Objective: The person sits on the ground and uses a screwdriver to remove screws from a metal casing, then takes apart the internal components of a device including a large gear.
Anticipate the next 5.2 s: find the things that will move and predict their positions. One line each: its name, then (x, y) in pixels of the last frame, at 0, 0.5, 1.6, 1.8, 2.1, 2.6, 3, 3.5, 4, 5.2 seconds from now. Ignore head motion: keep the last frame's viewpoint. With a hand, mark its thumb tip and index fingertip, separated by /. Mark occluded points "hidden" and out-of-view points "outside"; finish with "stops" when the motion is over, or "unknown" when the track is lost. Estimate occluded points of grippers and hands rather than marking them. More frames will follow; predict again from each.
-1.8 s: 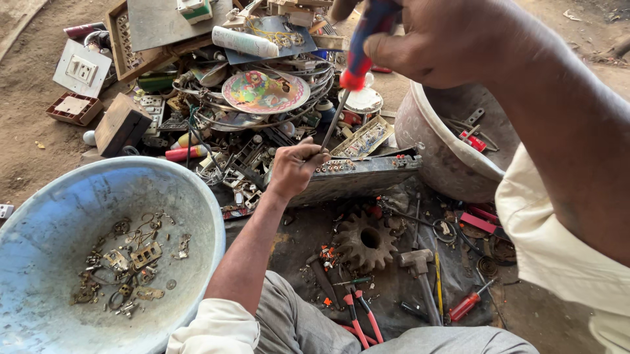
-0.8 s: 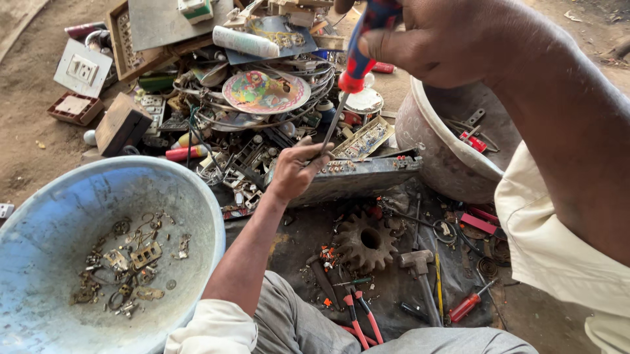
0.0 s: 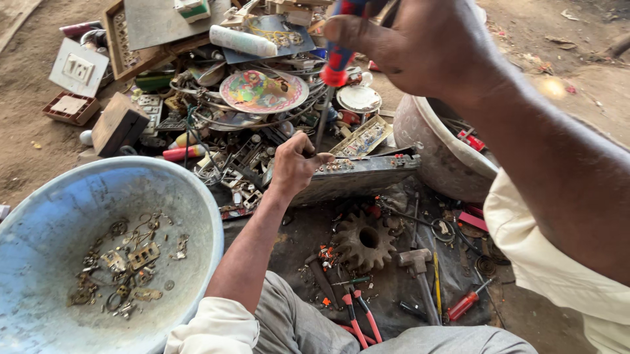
red and blue long screwdriver: (334, 76) (353, 76) (352, 74) (355, 78) (360, 75) (358, 74) (346, 75) (360, 75) (341, 78) (416, 92)
left hand: (335, 157)/(310, 154) (332, 156)/(312, 155) (333, 160)/(312, 154) (329, 155)/(326, 152) (336, 159)/(315, 154) (333, 159)/(314, 155) (329, 158)/(312, 151) (331, 160)/(318, 144) (332, 160)/(313, 149) (349, 168)/(351, 156)
right hand: (347, 31)/(366, 23) (353, 20)/(385, 18) (365, 18)/(382, 14) (376, 38)/(382, 29) (360, 27)/(391, 17) (355, 32)/(382, 27) (350, 38)/(368, 34) (364, 24)/(395, 25) (340, 33)/(364, 23) (428, 59)/(467, 28)

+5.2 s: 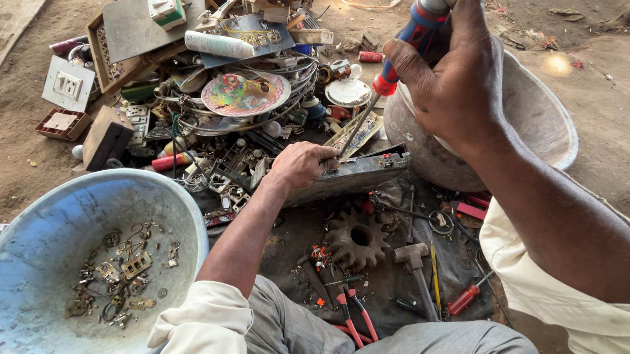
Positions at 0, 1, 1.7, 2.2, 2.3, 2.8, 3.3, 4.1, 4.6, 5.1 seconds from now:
red and blue long screwdriver: (384, 86) (385, 71) (401, 63) (394, 67) (393, 66) (381, 63) (374, 75) (383, 76) (371, 68) (363, 65)
left hand: (338, 166)/(340, 153) (334, 162)/(341, 154) (337, 165)/(339, 162) (345, 163)/(341, 158) (345, 162)/(342, 157) (345, 157)/(348, 147) (352, 158)/(349, 151) (355, 156)/(357, 149) (356, 151)/(353, 148) (357, 153)/(345, 148)
right hand: (393, 49)/(429, 13) (377, 30)/outside (407, 28)/outside (405, 39)/(417, 2) (406, 34)/outside (395, 6)/(391, 3) outside/(388, 10) outside/(408, 19) (388, 18)/(380, 9) unknown

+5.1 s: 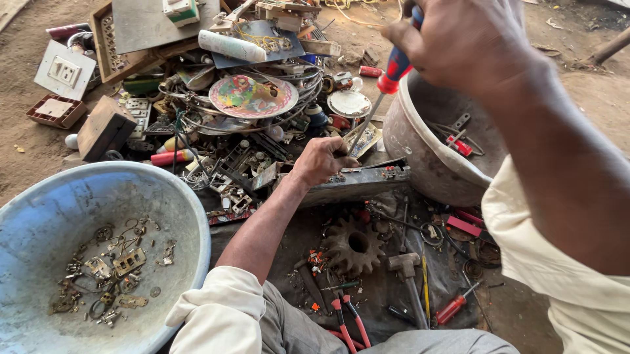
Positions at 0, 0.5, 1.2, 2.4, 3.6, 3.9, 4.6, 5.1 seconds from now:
red and blue long screwdriver: (380, 79) (372, 76) (364, 73) (331, 163) (394, 65) (394, 65) (391, 73) (381, 70)

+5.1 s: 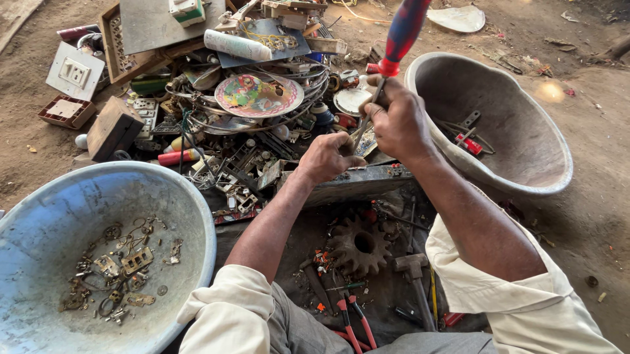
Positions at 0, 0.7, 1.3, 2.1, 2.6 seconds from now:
red and blue long screwdriver: (388, 68) (400, 73) (404, 72) (410, 87) (422, 91)
left hand: (364, 163)/(352, 156) (360, 160)/(360, 156) (362, 160)/(361, 156) (364, 168)/(364, 162) (367, 170)/(367, 159)
right hand: (367, 106)/(368, 86) (378, 107)/(382, 93) (379, 107)/(386, 94) outside/(451, 6) (449, 1)/(457, 26)

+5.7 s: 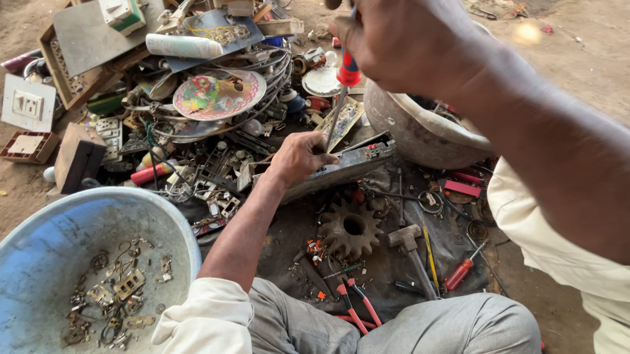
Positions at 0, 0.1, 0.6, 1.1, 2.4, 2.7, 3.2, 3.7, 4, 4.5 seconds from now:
red and blue long screwdriver: hidden (339, 74) (342, 72) (353, 71) (346, 88) (440, 141) (388, 229) (389, 226) (390, 224) (392, 220)
dark gray metal device casing: (331, 170) (330, 170) (327, 177) (330, 173) (333, 175) (328, 184) (324, 194) (329, 189) (347, 202) (379, 208)
left hand: (337, 159)/(326, 151) (336, 154)/(337, 143) (338, 156)/(333, 147) (338, 156)/(329, 150) (341, 174)/(337, 157) (331, 160)/(327, 141) (275, 183)/(255, 176) (277, 206)/(249, 197) (379, 259)/(352, 244) (409, 277)/(417, 253)

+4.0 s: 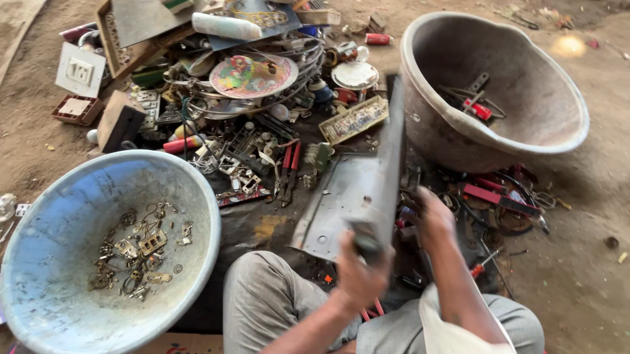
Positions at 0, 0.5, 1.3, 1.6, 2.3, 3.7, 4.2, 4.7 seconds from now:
dark gray metal device casing: (362, 192) (393, 202) (366, 208) (357, 210) (361, 236) hidden hidden hidden
small green circuit board: (317, 157) (317, 157) (317, 157) (317, 157) (317, 157) (306, 158) (542, 262) (599, 305)
left hand: (387, 249)/(363, 231) (416, 272)/(426, 249) (287, 212)/(318, 210) (309, 215)/(329, 207) (301, 210)/(308, 212) (296, 196)/(298, 196) (267, 173)/(261, 174) (280, 171)/(275, 179)
right hand: (423, 190)/(416, 191) (464, 254)/(483, 230) (415, 274)/(441, 237) (348, 318)/(354, 269) (405, 263)/(390, 256) (334, 170)/(316, 163) (554, 254)/(536, 241) (595, 291)/(582, 278)

